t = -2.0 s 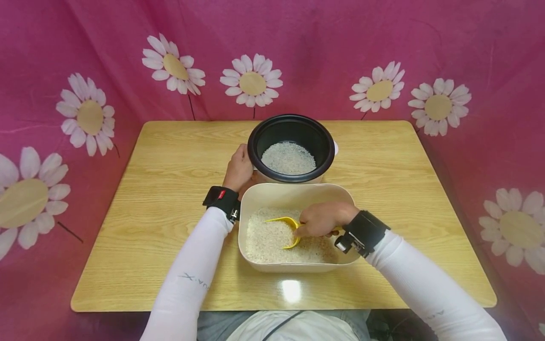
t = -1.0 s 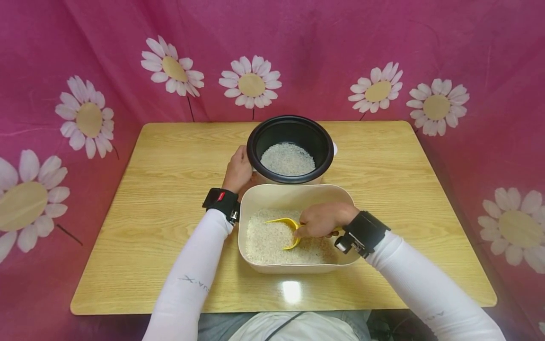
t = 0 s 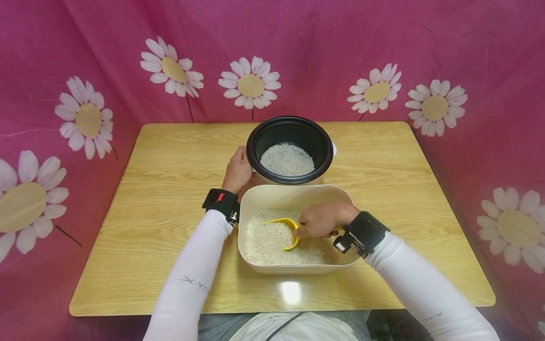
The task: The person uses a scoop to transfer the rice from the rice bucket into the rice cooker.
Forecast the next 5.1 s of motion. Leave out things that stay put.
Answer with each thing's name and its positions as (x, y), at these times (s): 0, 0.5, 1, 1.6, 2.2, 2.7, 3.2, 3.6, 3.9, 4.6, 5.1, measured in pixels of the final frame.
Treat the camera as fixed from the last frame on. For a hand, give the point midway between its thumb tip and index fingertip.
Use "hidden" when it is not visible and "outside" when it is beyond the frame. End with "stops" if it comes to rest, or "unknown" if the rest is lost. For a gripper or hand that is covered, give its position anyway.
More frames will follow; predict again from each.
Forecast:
yellow plastic scoop: (288, 233) (288, 233) (288, 232) (287, 232) (287, 231) (287, 229) (287, 229) (289, 226) (289, 222) (292, 213) (298, 206)
right hand: (307, 235) (307, 233) (308, 233) (309, 230) (310, 229) (311, 227) (310, 226) (311, 225) (313, 223) (316, 218) (320, 212)

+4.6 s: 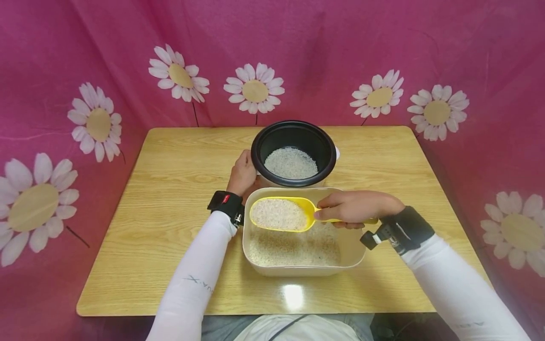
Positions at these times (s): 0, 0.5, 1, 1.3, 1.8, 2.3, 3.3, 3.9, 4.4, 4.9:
yellow plastic scoop: (295, 215) (301, 208) (308, 190) (311, 174) (313, 151) (311, 148) (310, 145) (313, 142) (314, 138) (316, 135)
right hand: (319, 220) (323, 215) (331, 199) (333, 190) (329, 172) (326, 169) (325, 165) (328, 162) (329, 158) (332, 154)

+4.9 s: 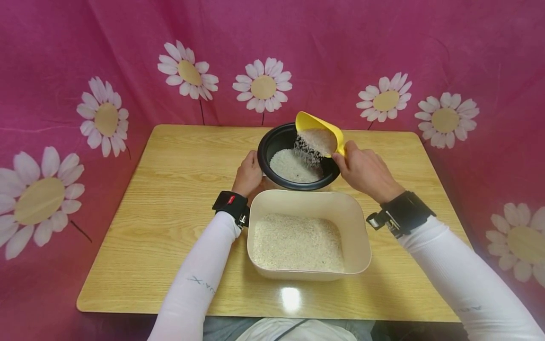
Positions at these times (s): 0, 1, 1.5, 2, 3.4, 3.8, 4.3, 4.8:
yellow plastic scoop: (325, 137) (330, 131) (324, 137) (310, 152) (313, 225) (308, 228) (304, 232) (315, 222)
right hand: (341, 157) (347, 152) (342, 157) (331, 175) (339, 233) (332, 236) (329, 237) (340, 231)

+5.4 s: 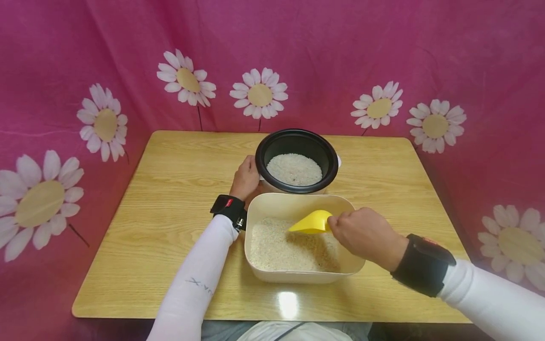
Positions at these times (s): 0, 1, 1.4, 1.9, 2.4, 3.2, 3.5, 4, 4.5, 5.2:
yellow plastic scoop: (317, 223) (326, 220) (325, 224) (325, 235) (322, 244) (312, 249) (308, 251) (305, 252) stops
right hand: (343, 228) (348, 228) (345, 235) (345, 242) (341, 247) (330, 252) (327, 252) (323, 255) stops

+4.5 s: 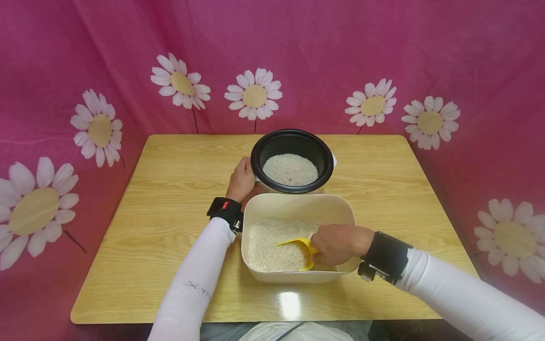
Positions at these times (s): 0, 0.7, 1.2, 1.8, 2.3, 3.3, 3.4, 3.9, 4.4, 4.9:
right hand: (320, 255) (318, 254) (309, 257) stops

